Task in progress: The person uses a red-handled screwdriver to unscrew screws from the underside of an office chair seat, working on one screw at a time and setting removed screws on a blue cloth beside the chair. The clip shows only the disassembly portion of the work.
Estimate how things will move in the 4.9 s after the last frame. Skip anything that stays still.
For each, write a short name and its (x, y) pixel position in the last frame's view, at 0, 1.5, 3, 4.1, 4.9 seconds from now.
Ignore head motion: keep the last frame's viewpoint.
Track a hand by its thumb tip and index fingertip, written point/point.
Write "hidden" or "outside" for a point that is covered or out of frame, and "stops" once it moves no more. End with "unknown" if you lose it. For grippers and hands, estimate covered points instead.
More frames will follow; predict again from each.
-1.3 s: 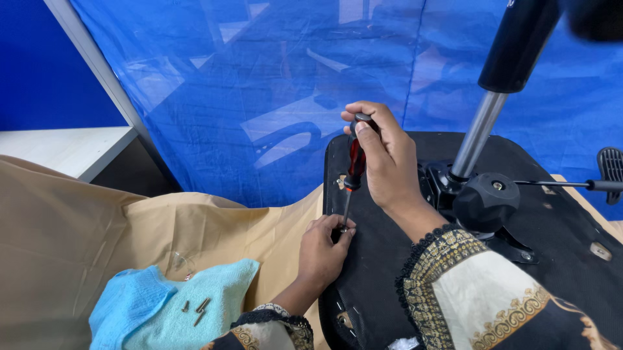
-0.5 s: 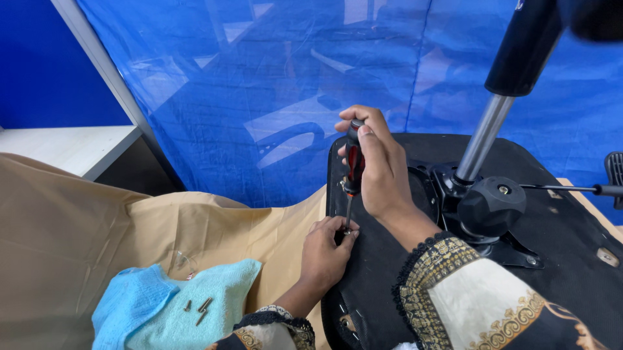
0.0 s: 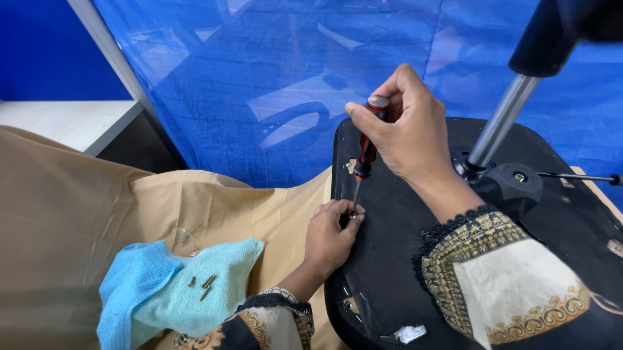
red and black screwdriver: (366, 157) (379, 165) (371, 161) stops
left hand: (360, 217)/(359, 212) (362, 212)/(347, 187) stops
right hand: (350, 106)/(380, 107) (396, 160)/(392, 136) (363, 126)/(392, 125) (378, 145)/(377, 126) (379, 147)/(382, 124)

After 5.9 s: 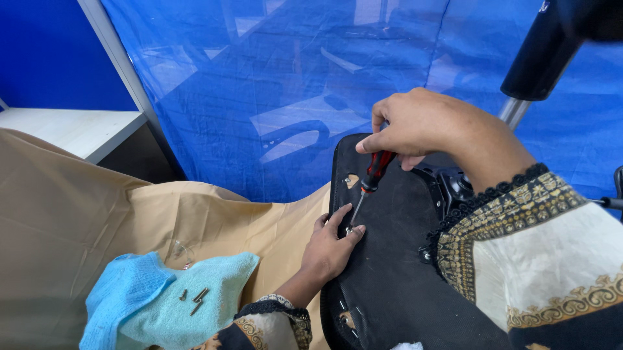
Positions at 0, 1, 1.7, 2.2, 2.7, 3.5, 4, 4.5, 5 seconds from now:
right hand: (365, 152)/(387, 143) (383, 177)/(385, 151) (360, 163)/(384, 147) (381, 177)/(366, 147) (362, 145)/(400, 149) (363, 148)/(401, 154) (375, 154)/(410, 154) (381, 168)/(370, 143) (361, 151)/(396, 153)

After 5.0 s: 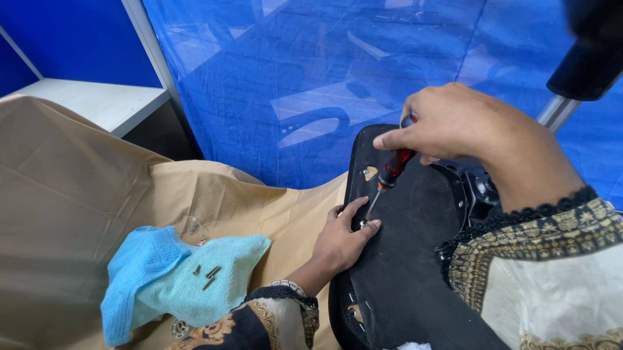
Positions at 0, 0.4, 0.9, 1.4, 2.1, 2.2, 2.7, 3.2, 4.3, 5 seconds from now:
right hand: (386, 145)/(422, 149) (399, 151)/(412, 136) (398, 156)/(397, 127) (394, 144)/(436, 151) (395, 148)/(413, 132) (394, 147)/(435, 153) (406, 168)/(397, 139) (394, 153)/(429, 149) (403, 172)/(395, 144) (396, 142)/(429, 146)

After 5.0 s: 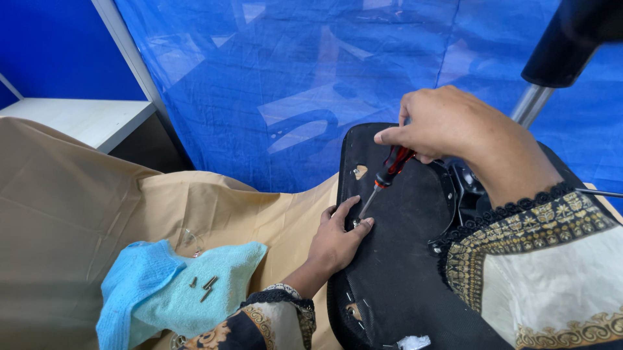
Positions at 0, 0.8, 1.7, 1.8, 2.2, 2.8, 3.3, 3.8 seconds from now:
right hand: (382, 142)/(415, 143) (372, 136)/(417, 149) (381, 143)/(412, 141) (386, 164)/(388, 133) (371, 153)/(416, 151) (393, 134)/(422, 142) (394, 142)/(387, 122) (400, 124)/(443, 150)

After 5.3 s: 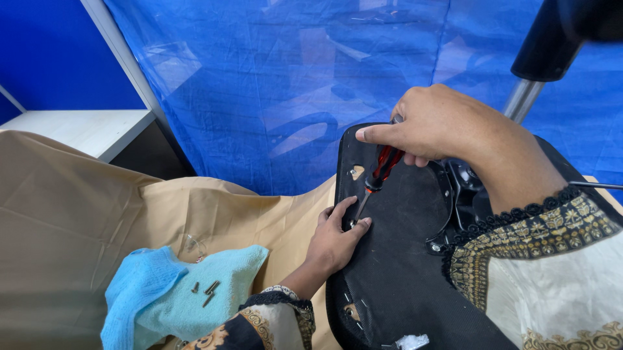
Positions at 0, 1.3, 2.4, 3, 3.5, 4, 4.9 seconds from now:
left hand: (369, 220)/(350, 198) (369, 220)/(350, 197) (367, 220)/(350, 197) (367, 221)/(349, 199) (367, 222)/(349, 200) (368, 221)/(349, 199) (383, 235)/(353, 197)
right hand: (363, 137)/(404, 145) (363, 147)/(377, 121) (374, 142)/(407, 149) (390, 149)/(395, 135) (369, 164)/(360, 138) (361, 144)/(400, 152) (381, 165)/(364, 130)

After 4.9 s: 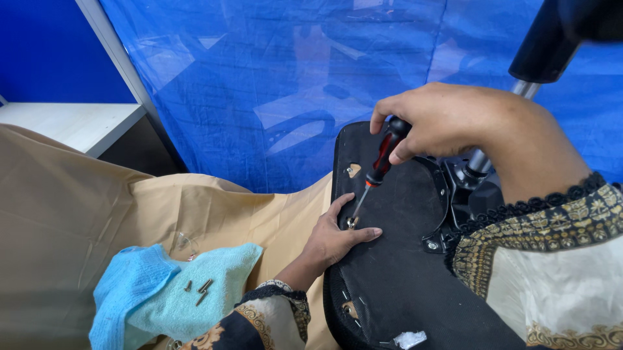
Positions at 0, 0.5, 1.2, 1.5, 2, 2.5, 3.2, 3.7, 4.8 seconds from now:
right hand: (379, 164)/(362, 129) (363, 143)/(399, 150) (354, 137)/(386, 135) (391, 164)/(377, 133) (359, 132)/(406, 149) (375, 137)/(407, 144) (372, 149)/(413, 150) (393, 164)/(379, 135) (365, 148)/(393, 147)

